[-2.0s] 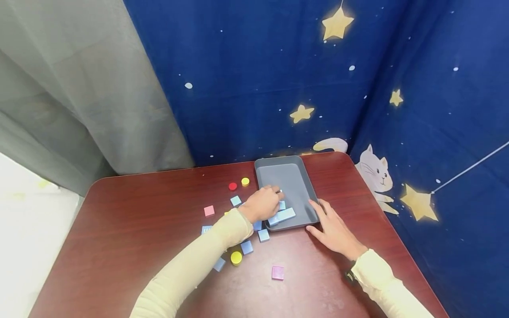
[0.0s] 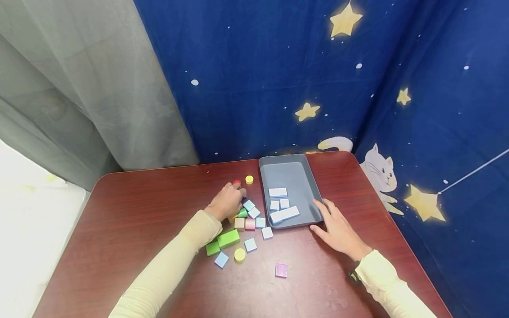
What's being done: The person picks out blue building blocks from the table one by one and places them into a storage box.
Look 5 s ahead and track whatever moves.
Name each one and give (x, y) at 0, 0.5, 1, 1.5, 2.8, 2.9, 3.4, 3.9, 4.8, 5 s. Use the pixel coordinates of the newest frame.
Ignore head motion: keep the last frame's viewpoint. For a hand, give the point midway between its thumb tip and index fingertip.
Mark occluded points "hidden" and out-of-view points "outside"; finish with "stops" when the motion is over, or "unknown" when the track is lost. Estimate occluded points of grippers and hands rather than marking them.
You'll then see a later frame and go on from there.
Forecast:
left hand: (237, 200) (246, 195) (264, 193) (278, 198) (276, 197) (276, 196) (275, 196) (258, 197) (250, 208) (249, 209)

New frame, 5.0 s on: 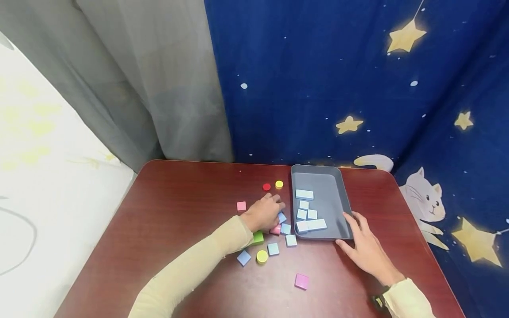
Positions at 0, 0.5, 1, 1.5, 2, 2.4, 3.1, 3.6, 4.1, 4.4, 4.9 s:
light blue square block: hidden hidden hidden (281, 209) (290, 202) (306, 205) hidden hidden hidden hidden (324, 212)
left hand: (277, 214) (279, 214) (276, 214) (276, 208) (288, 201) (302, 204) (322, 209) (324, 211) (323, 211) (323, 212) (312, 207)

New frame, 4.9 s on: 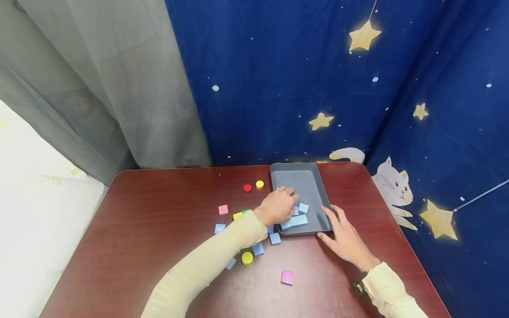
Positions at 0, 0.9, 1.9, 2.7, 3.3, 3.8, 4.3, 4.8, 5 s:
light blue square block: hidden (267, 218) hidden (272, 208) (296, 214) (307, 225) hidden hidden hidden
left hand: (292, 203) (264, 219) (263, 219) (269, 208) (291, 215) (302, 226) (302, 230) stops

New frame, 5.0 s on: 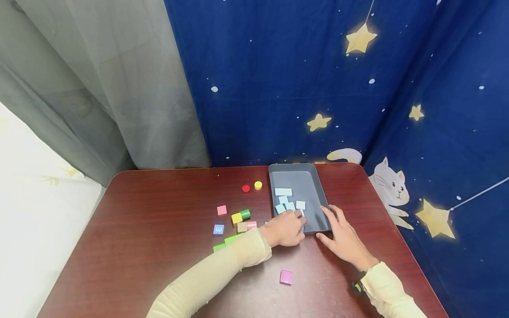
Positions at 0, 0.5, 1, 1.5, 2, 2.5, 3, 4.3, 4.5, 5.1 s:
light blue square block with letter: (219, 229) (219, 229) (219, 228) (220, 228) (221, 229) (221, 226) (236, 218) (299, 215) (305, 219) hidden
left hand: (298, 229) (283, 219) (243, 209) (221, 227) (221, 231) (222, 227) (237, 218) (296, 216) (300, 220) (309, 224)

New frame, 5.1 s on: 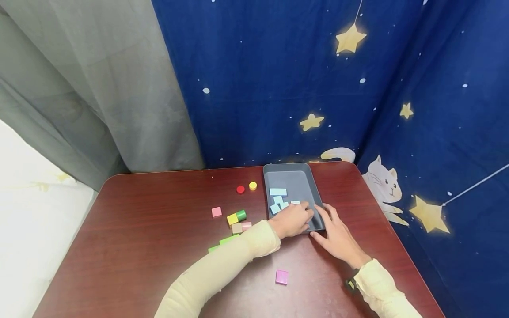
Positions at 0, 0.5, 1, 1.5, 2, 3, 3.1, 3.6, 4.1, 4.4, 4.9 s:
light blue square block: hidden hidden hidden hidden hidden (265, 228) (265, 228) (265, 227) (264, 216) (270, 212) (290, 210)
left hand: (304, 224) (306, 221) (304, 221) (300, 220) (276, 214) (262, 229) (263, 229) (263, 228) (262, 217) (268, 212) (287, 209)

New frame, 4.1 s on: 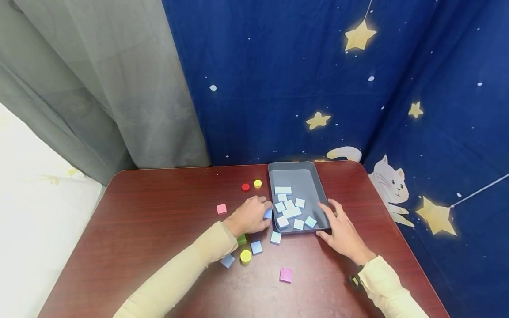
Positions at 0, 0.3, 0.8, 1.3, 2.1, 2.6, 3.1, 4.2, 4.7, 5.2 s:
light blue square block: (268, 214) (274, 210) (295, 208) (306, 211) stops
left hand: (266, 215) (273, 210) (292, 208) (304, 210) (307, 209) (302, 207) (275, 210) (258, 245) (257, 242) (264, 232)

